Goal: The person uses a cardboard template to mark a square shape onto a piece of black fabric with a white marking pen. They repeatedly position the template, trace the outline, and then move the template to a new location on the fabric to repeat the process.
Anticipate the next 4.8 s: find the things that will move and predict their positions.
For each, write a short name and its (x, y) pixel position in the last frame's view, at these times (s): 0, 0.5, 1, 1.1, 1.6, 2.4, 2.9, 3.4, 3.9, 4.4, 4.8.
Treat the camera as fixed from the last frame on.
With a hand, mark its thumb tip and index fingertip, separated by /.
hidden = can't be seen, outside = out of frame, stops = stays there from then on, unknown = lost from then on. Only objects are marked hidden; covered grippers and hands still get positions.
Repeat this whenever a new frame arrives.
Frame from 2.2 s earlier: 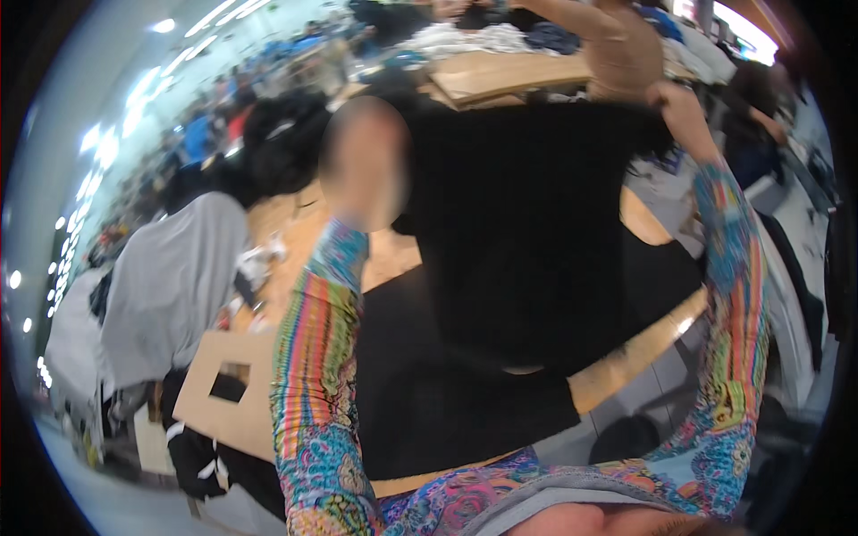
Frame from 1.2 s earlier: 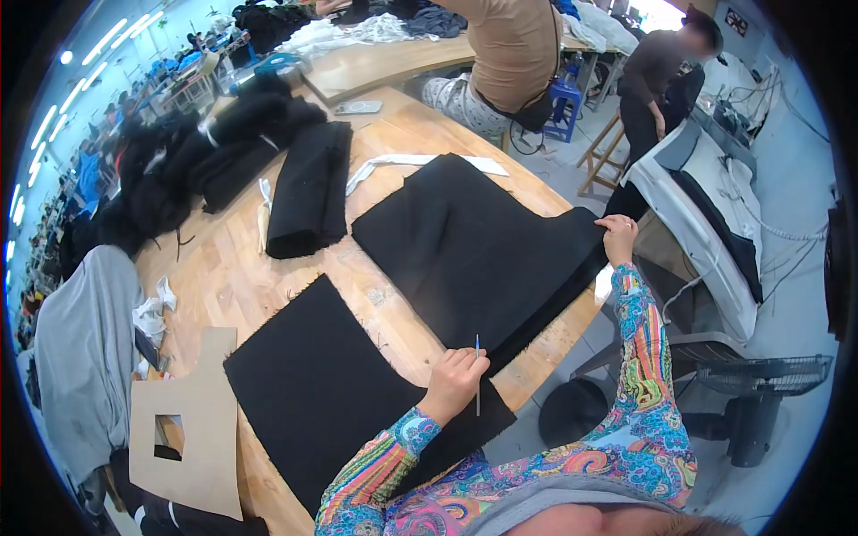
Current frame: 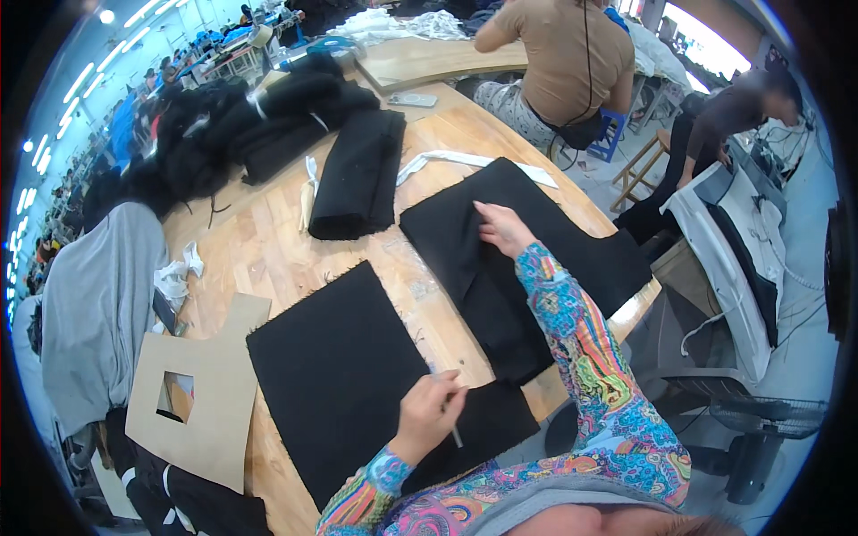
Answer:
black fabric panel: (523, 261) (507, 250) stops
cardboard template with cutout: (198, 399) (198, 399) (198, 399) (198, 399) (198, 399) (195, 408) (143, 427) (223, 433) (331, 419) stops
white marking pen with blue tip: (448, 415) (355, 444) (348, 440) (347, 439) (282, 469) (210, 466) (174, 490) (228, 512) (310, 470) stops
left hand: (461, 391)/(454, 391) (369, 427)/(362, 430) (360, 421)/(353, 426) (359, 420)/(352, 424) (286, 452)/(279, 450) (214, 453)/(206, 464) (164, 473)/(168, 485) (229, 490)/(227, 507) (316, 459)/(307, 466) stops
right hand: (471, 204)/(475, 206) (464, 214)/(475, 196) (472, 198)/(494, 180) (456, 212)/(474, 188) (400, 262)/(403, 225) (354, 440)/(328, 406) (336, 454)/(310, 420) (431, 227)/(418, 227) (339, 294)/(327, 272) (285, 370)/(272, 340) (289, 372)/(275, 340)

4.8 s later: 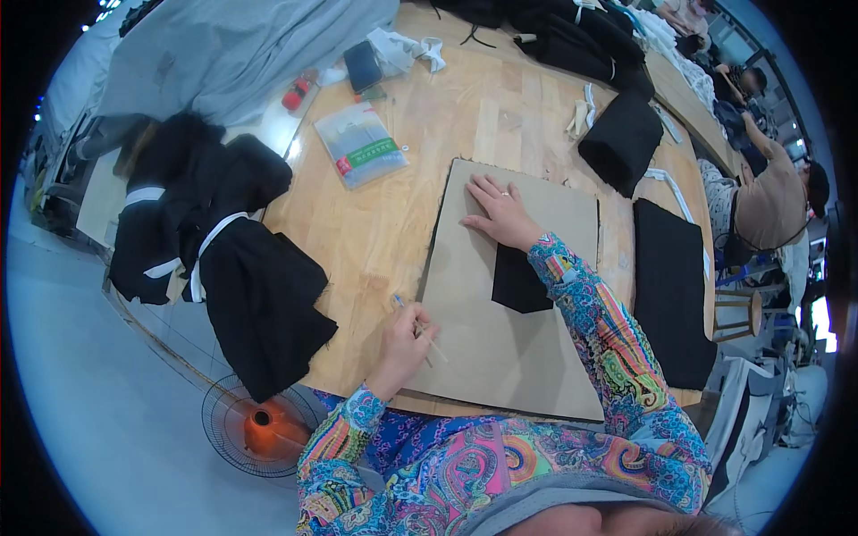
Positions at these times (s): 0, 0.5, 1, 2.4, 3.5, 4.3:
white marking pen with blue tip: (421, 331) (399, 372) (392, 368) (384, 368) (456, 312) (512, 245)
left hand: (438, 327)/(424, 321) (414, 371)/(402, 371) (407, 368)/(394, 370) (402, 370)/(392, 372) (465, 311)/(460, 298) (537, 244)/(533, 243)

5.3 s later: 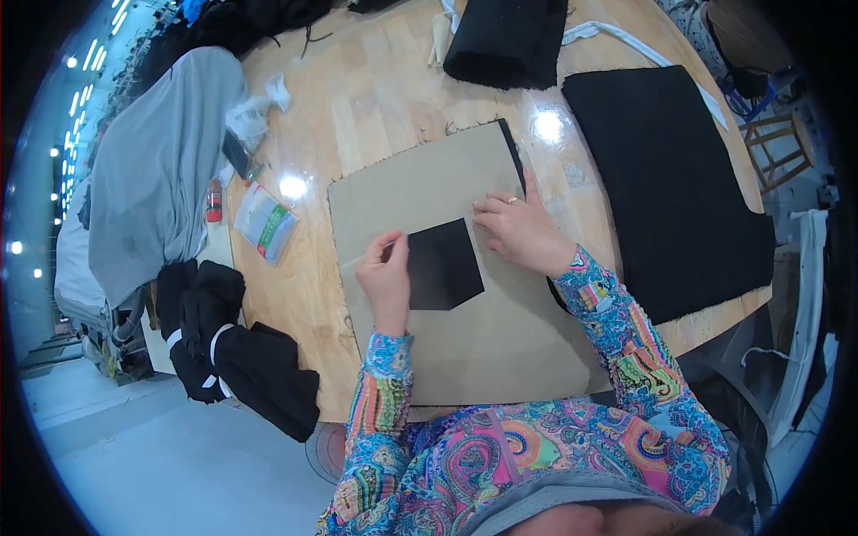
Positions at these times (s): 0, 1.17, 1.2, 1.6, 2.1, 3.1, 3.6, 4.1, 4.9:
white marking pen with blue tip: (375, 253) (365, 257) (365, 257) (365, 257) (365, 254) (385, 315) (403, 323) (427, 325) (389, 325)
left hand: (402, 236)/(401, 233) (385, 243)/(383, 241) (385, 243)/(383, 242) (387, 243)/(385, 240) (382, 244)/(381, 241) (403, 304)/(402, 299) (422, 313)/(421, 308) (442, 314)/(440, 308) (408, 311)/(406, 306)

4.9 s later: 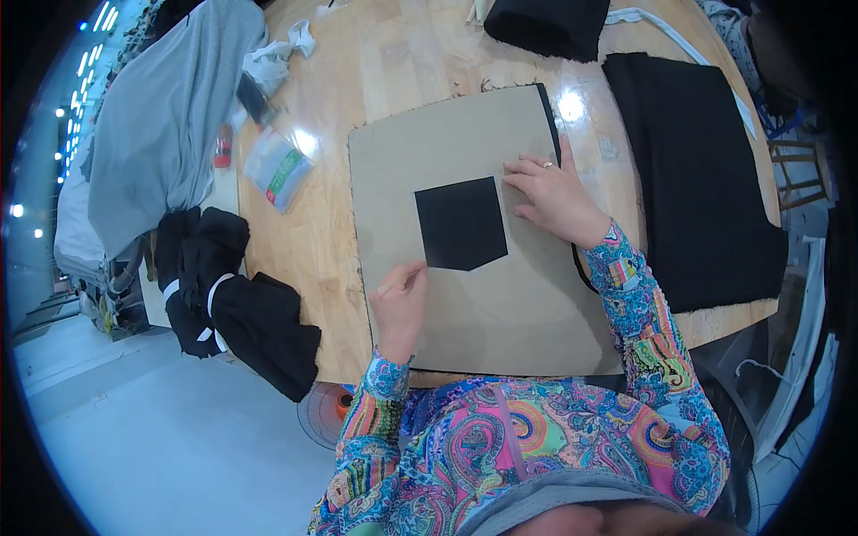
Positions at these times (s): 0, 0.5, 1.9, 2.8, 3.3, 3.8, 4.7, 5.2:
white marking pen with blue tip: (401, 283) (475, 271) (451, 235) (470, 211) (477, 273) (353, 308) (350, 322) (349, 330)
left hand: (423, 270)/(421, 264) (497, 263)/(497, 256) (475, 221)/(472, 214) (488, 199)/(486, 194) (497, 262)/(498, 256) (365, 286)/(363, 279) (379, 324)/(364, 287) (371, 306)/(356, 310)
right hand: (523, 209)/(511, 184) (521, 209)/(510, 186) (520, 209)/(510, 185) (521, 223)/(508, 186) (518, 224)/(507, 186) (513, 227)/(500, 183) (660, 77)/(645, 82) (602, 200)/(604, 177)

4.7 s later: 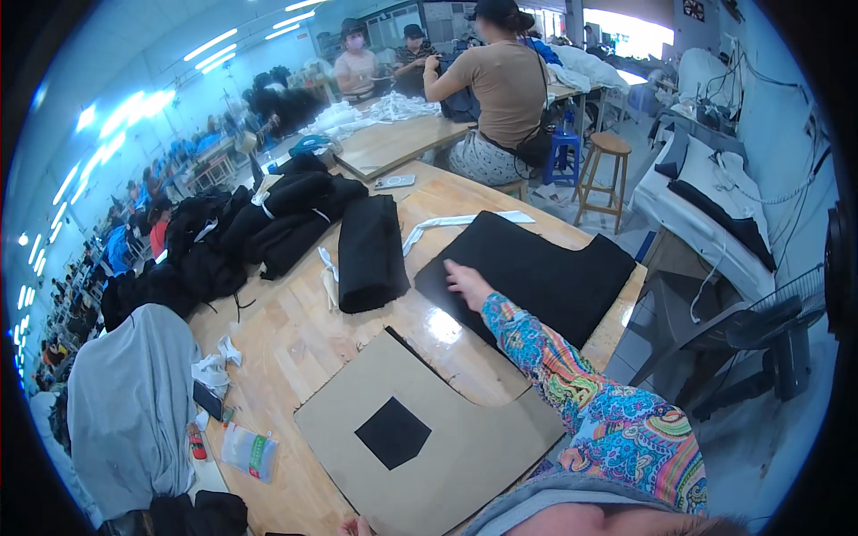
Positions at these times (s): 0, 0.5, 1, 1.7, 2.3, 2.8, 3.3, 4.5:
black fabric panel: (393, 434) (393, 434) (393, 434) (393, 434) (405, 439) (389, 441) (415, 392) (496, 264)
cardboard template with cutout: (416, 445) (413, 442) (256, 488) stops
white marking pen with blue tip: outside outside outside outside (426, 529) (381, 514) outside (473, 310)
left hand: (382, 531)/(357, 515) (367, 519)/(358, 526) outside outside/(436, 533) (436, 523)/(432, 524) (394, 519)/(392, 518) (242, 508)/(249, 529) (480, 326)/(483, 324)
right hand: (445, 263)/(445, 272) (460, 362)/(454, 350) (466, 426)/(456, 408) (463, 451)/(451, 441) (477, 504)/(458, 492) (453, 452)/(432, 451) (541, 291)/(515, 276) (579, 198)/(573, 196)

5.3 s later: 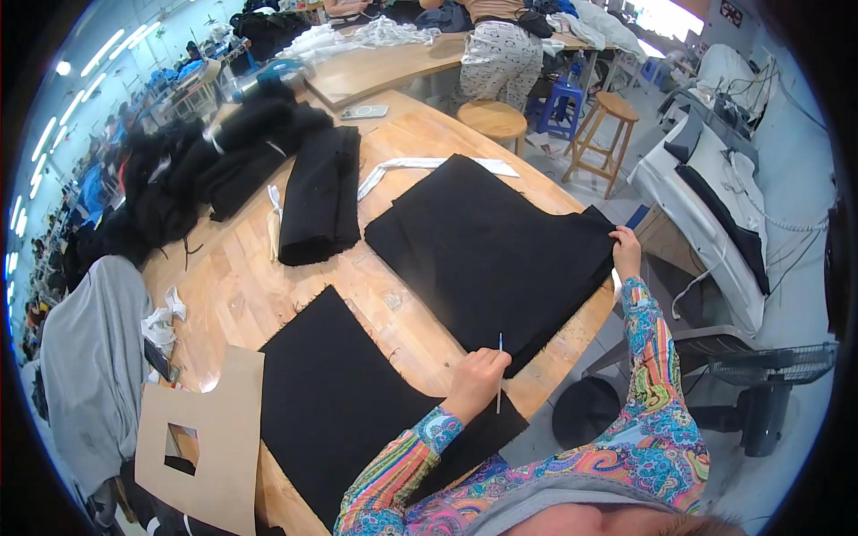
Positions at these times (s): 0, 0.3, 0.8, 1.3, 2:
white marking pen with blue tip: (500, 371) (501, 381) (332, 469) (324, 506) (216, 511)
left hand: (501, 365)/(504, 363) (509, 375)/(505, 370) (344, 452)/(338, 456) (328, 491)/(315, 490) (215, 497)/(205, 506)
right hand: (619, 242)/(613, 234) (583, 226)/(581, 218) (381, 222)/(386, 228) (400, 260)/(402, 229) (350, 507)/(316, 476)

